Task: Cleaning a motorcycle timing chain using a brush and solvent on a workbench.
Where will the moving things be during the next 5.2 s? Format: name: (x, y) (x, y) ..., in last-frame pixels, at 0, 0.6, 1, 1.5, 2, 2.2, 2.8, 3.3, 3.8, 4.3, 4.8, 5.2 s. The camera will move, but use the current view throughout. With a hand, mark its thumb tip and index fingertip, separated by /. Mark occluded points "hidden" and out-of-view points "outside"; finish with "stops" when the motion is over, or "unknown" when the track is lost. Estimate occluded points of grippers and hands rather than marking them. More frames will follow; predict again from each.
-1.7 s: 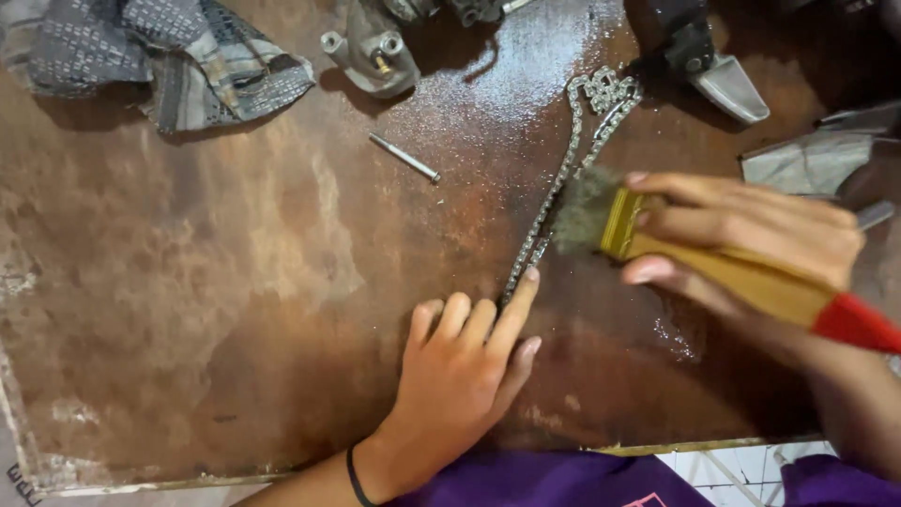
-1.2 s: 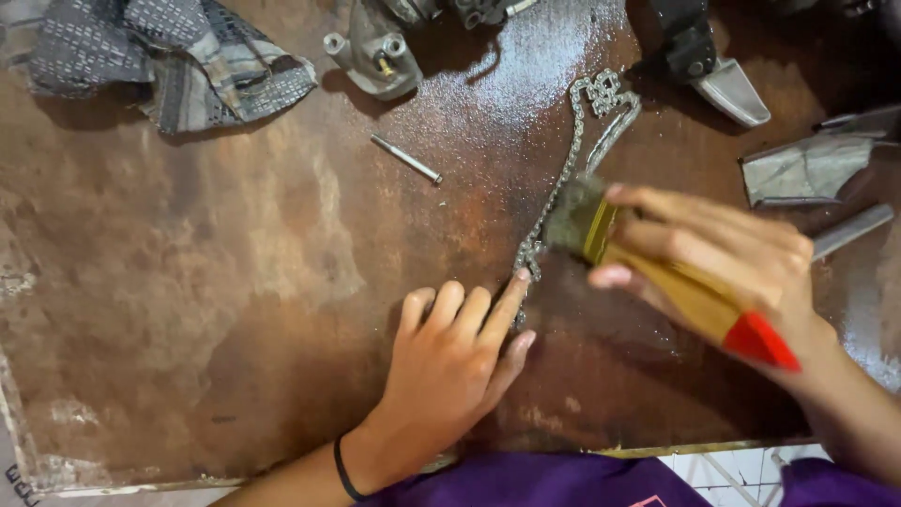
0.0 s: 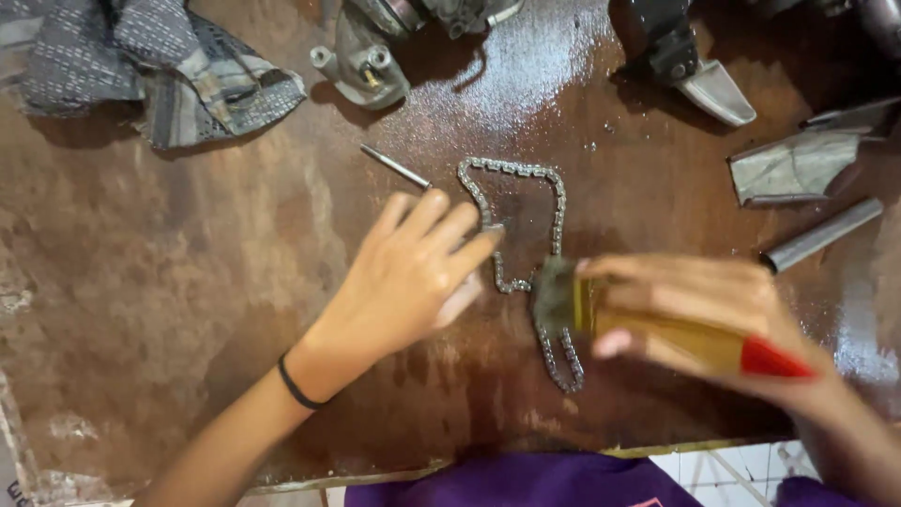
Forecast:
metal timing chain: (524, 253) (530, 242) (497, 279) (450, 292) (515, 324) (523, 295) (517, 237) (514, 218) (514, 250) (516, 246) (527, 244) (534, 231)
paintbrush with red-tipped yellow handle: (664, 327) (707, 354) (738, 317) (508, 345) (735, 367) (665, 399) (712, 321) (655, 279) (634, 223) (594, 261) (634, 292) (698, 322)
left hand: (472, 276)/(489, 233) (433, 338)/(405, 324) (355, 395)/(372, 341) (357, 293)/(361, 264) (510, 232)/(522, 204) (499, 300)/(485, 247) (511, 330)/(507, 278) (532, 388)/(508, 312) (534, 387)/(531, 320) (534, 381)/(534, 326) (532, 377)/(524, 316) (490, 360)/(520, 308)
right hand: (610, 333)/(614, 297) (631, 347)/(633, 309) (644, 309)/(652, 259) (473, 339)/(489, 298) (649, 376)/(658, 323) (639, 406)/(635, 375) (605, 331)/(618, 281) (581, 247)/(594, 211) (566, 254)/(573, 224) (543, 282)/(542, 255) (573, 257)/(592, 219) (617, 322)/(630, 279)

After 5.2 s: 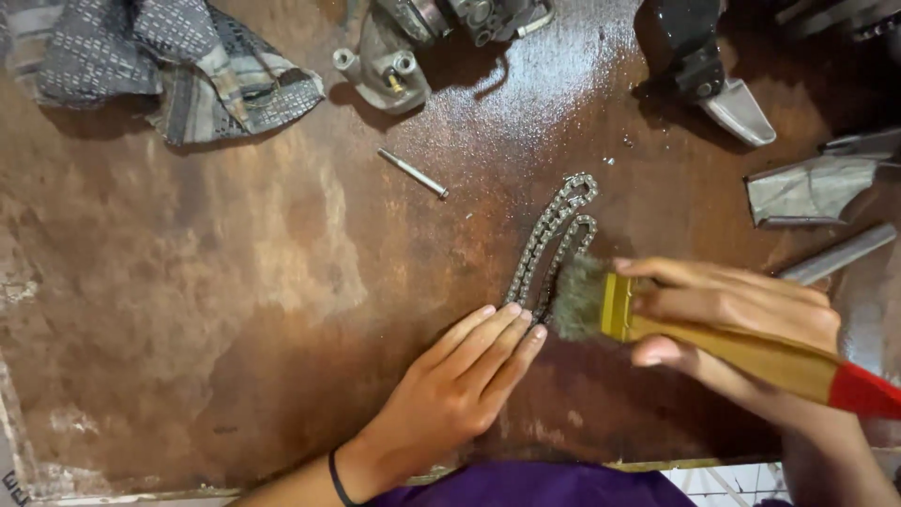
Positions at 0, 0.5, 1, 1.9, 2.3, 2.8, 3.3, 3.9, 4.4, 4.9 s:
metal timing chain: (550, 248) (550, 254) (547, 256) (540, 261) (546, 250) (549, 246) (544, 252) (534, 267) (540, 257) (542, 254)
paintbrush with red-tipped yellow handle: (718, 345) (702, 294) (700, 307) (685, 235) (682, 199) (626, 335) (687, 178) (619, 223) (679, 133) (651, 261)
left hand: (503, 376)/(534, 324) (506, 371)/(541, 322) (543, 408)/(527, 331) stops
right hand: (635, 342)/(647, 299) (628, 299)/(644, 256) (613, 306)/(628, 267) (615, 262)/(609, 250) (634, 219)/(619, 195) (598, 260)/(584, 242) (623, 224)/(608, 215) (588, 258)/(589, 252) (599, 179)/(611, 167) (602, 238)/(612, 232)

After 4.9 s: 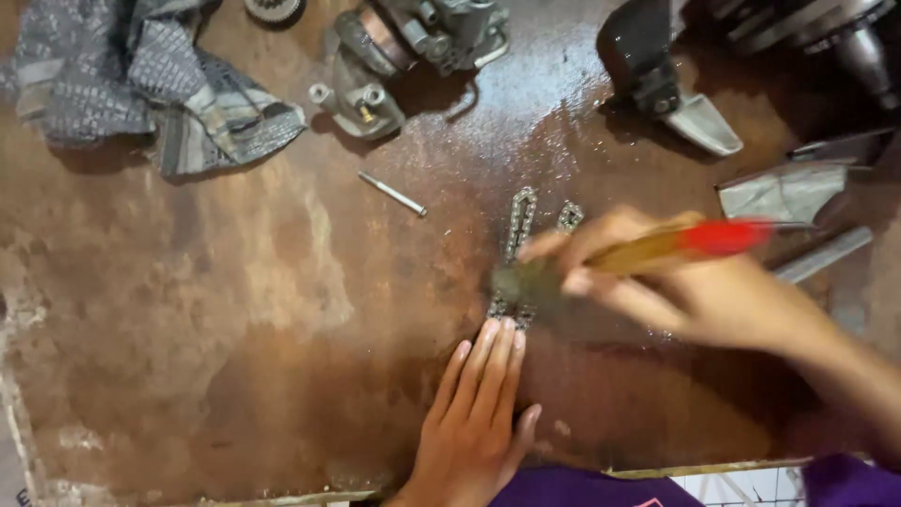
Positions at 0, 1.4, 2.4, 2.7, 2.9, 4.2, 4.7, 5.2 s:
paintbrush with red-tipped yellow handle: (629, 256) (639, 240) (634, 193) (599, 248) (638, 257) (660, 187) (620, 306) (600, 251)
right hand: (581, 235)/(591, 229) (585, 242)/(584, 232) (597, 182)/(568, 174) (569, 259)/(578, 257) (571, 278)/(568, 271) (598, 219)/(592, 195) (616, 260)/(568, 240) (571, 267)/(570, 262)

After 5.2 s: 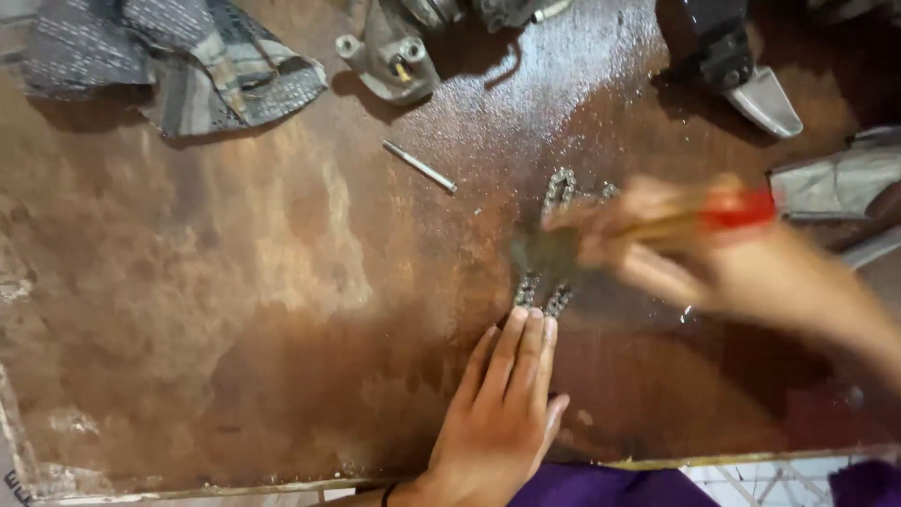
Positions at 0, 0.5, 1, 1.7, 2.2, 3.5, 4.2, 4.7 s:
paintbrush with red-tipped yellow handle: (643, 232) (777, 141) (807, 221) (761, 216) (644, 265) (644, 339) (629, 308) (833, 119)
right hand: (611, 248)/(608, 243) (676, 246)/(666, 242) (741, 223)/(747, 200) (662, 241)/(663, 218) (624, 279)/(616, 247) (632, 288)/(603, 273) (634, 299)/(612, 283) (727, 146)/(738, 114)

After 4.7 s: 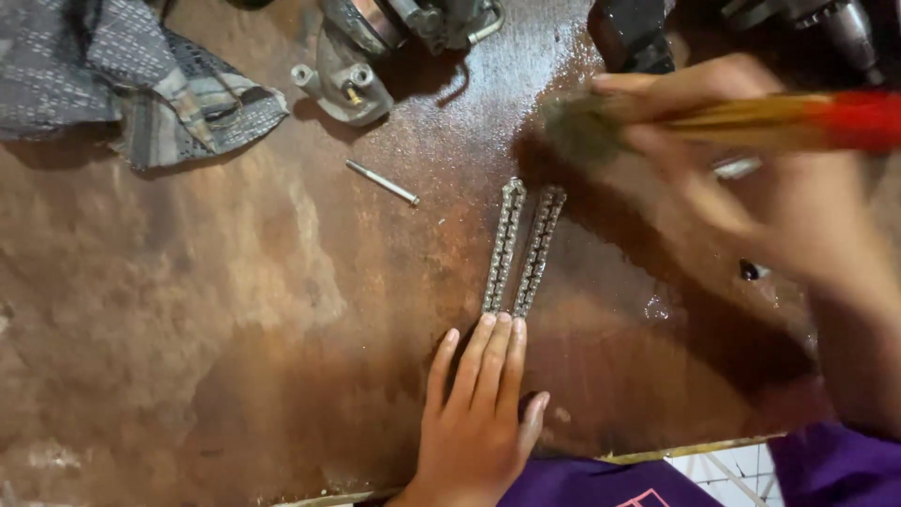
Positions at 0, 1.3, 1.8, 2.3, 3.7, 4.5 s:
metal timing chain: (521, 251) (562, 208) (608, 270) (554, 286) (526, 305) (534, 304)
paintbrush with red-tipped yellow handle: (725, 123) hidden hidden (767, 270) (613, 235) (668, 251)
left hand: (543, 396)/(516, 325) (574, 237)/(543, 186) (585, 270)/(611, 246) (616, 431)/(635, 347) (543, 431)/(537, 347) (545, 452)/(542, 379)

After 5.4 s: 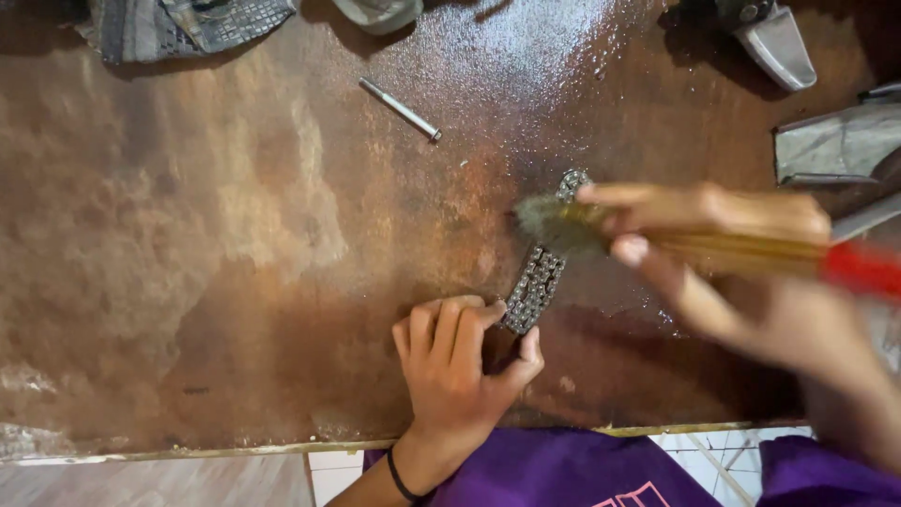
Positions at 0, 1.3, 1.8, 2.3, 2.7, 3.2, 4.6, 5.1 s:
paintbrush with red-tipped yellow handle: (711, 246) (734, 208) (638, 396) (643, 384) (683, 362) (726, 327) (715, 374) (745, 271)
left hand: (528, 333)/(497, 311) (528, 337)/(497, 320) (538, 340)/(492, 318) (530, 342)/(492, 319) (541, 347)/(494, 323) (529, 339)/(497, 323) stops
right hand: (633, 255)/(629, 230) (658, 212)/(673, 179) (566, 405)/(567, 345) (586, 371)/(566, 312) (583, 295)/(595, 276) (612, 220)/(646, 192) (597, 337)/(612, 310) (626, 235)/(655, 209)

